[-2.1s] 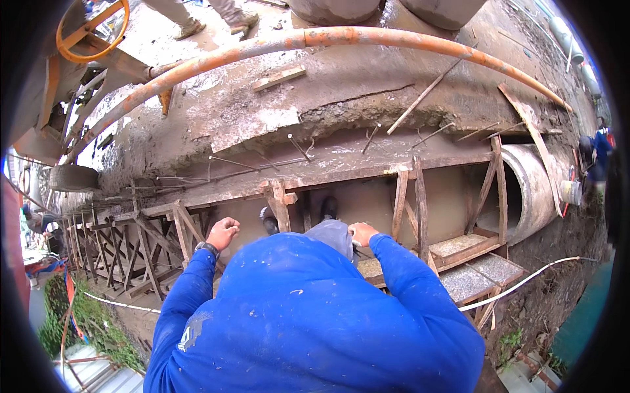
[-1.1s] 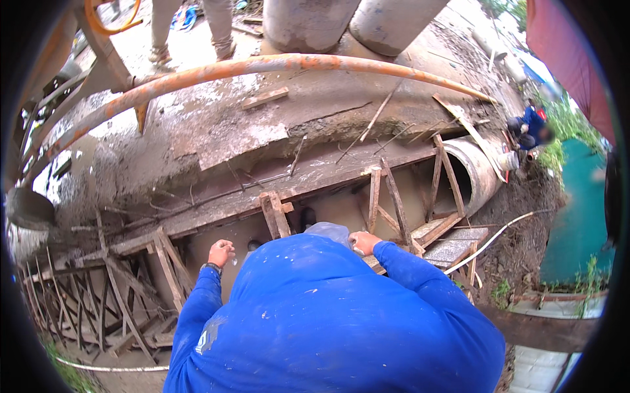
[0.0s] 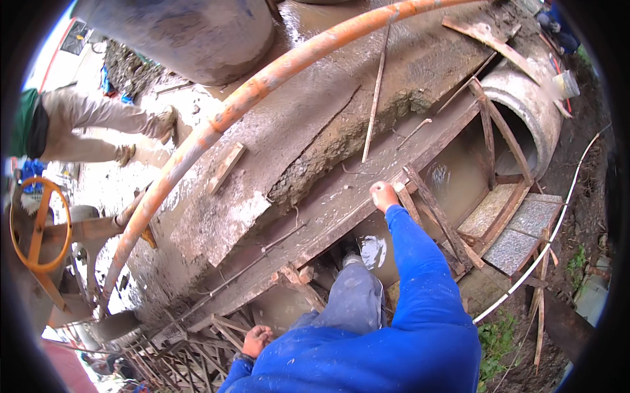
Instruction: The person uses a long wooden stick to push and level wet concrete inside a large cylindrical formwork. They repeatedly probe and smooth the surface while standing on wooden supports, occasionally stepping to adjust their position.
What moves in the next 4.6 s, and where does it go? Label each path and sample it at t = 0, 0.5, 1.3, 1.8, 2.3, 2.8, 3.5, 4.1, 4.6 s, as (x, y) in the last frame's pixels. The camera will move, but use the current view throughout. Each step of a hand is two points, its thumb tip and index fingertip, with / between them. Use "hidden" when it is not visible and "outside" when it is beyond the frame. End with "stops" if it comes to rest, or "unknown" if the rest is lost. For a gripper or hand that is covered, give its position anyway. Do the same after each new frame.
long thin mud-coated stick: (377, 93) (377, 80) (341, 276) outside (362, 390) (407, 345) (485, 311) (497, 252) (497, 252)
left hand: (266, 333)/(269, 331) (261, 341)/(263, 339) (264, 319)/(267, 314) (269, 376)/(257, 358) outside unknown
right hand: (372, 191)/(373, 189) (360, 143)/(361, 145) (317, 307)/(320, 307) outside (343, 299)/(357, 280) (365, 202)/(369, 198) (426, 194)/(426, 197) (423, 159)/(424, 162) (427, 161)/(428, 166)

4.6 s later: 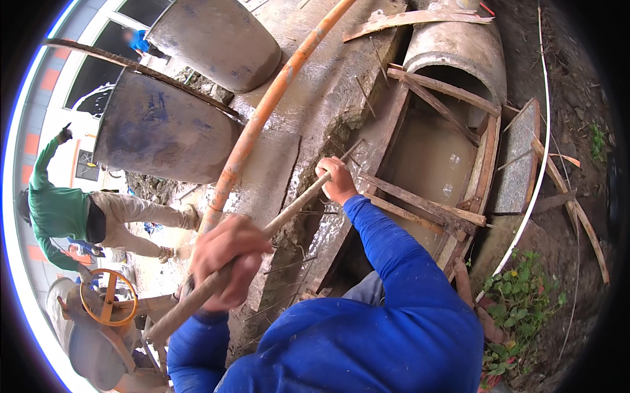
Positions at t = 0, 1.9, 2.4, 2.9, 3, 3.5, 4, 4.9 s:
long thin mud-coated stick: (302, 200) (200, 353) outside outside outside outside outside outside
right hand: (321, 170)/(323, 172) (213, 356)/(218, 347) outside outside outside (252, 388)/(254, 384) (246, 385)/(249, 381) outside/(250, 390)

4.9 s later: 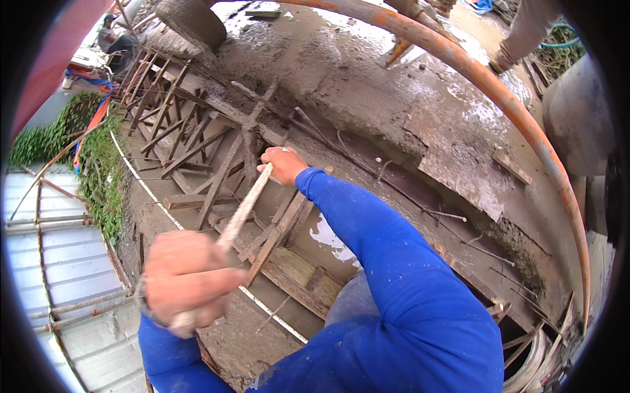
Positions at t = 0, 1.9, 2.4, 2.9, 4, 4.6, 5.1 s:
long thin mud-coated stick: (262, 180) (148, 145) (160, 119) (156, 117) (161, 119) (168, 106) (145, 193)
left hand: (236, 288)/(235, 279) (98, 218)/(101, 205) (71, 129)/(75, 117) (96, 168)/(101, 164) (121, 149)/(123, 147) (85, 103)/(93, 96) unknown
right hand: (260, 169)/(269, 167) (169, 136)/(179, 132) (178, 122)/(185, 121) (159, 121)/(169, 121) (169, 119)/(178, 119) (187, 113)/(192, 112) (147, 179)/(159, 178)

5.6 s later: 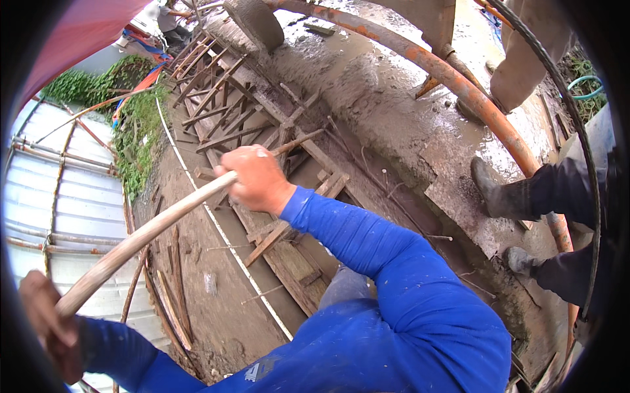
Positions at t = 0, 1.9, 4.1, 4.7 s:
long thin mud-coated stick: (217, 186) (260, 157) (297, 235) (298, 207)
right hand: (221, 173)/(235, 175) (264, 157)/(266, 157) (303, 224)/(309, 227) (295, 193)/(305, 194)

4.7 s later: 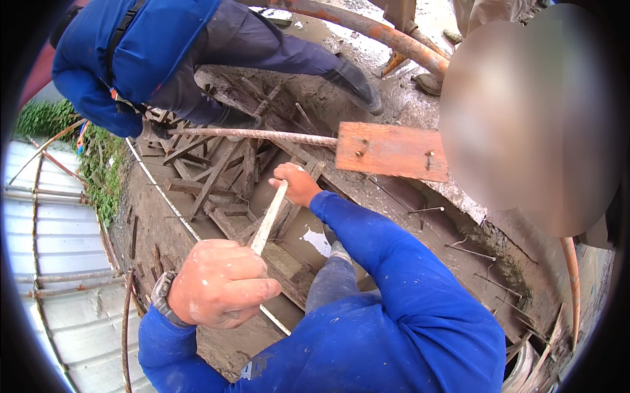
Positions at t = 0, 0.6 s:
long thin mud-coated stick: (280, 195) (376, 295)
left hand: (249, 293)/(267, 291) outside
right hand: (272, 182)/(282, 182) (342, 243)/(354, 243)

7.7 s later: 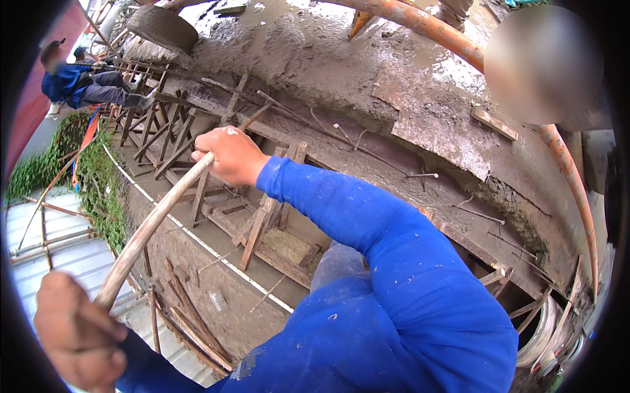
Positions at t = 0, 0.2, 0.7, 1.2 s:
long thin mud-coated stick: (197, 170) (237, 140) (231, 181) (155, 191)
left hand: (107, 366)/(103, 355) (164, 249)/(171, 252) (146, 382)/(156, 383) unknown
right hand: (199, 152)/(217, 154) (232, 129)/(246, 132) (222, 162)/(238, 163) (165, 186)/(173, 183)

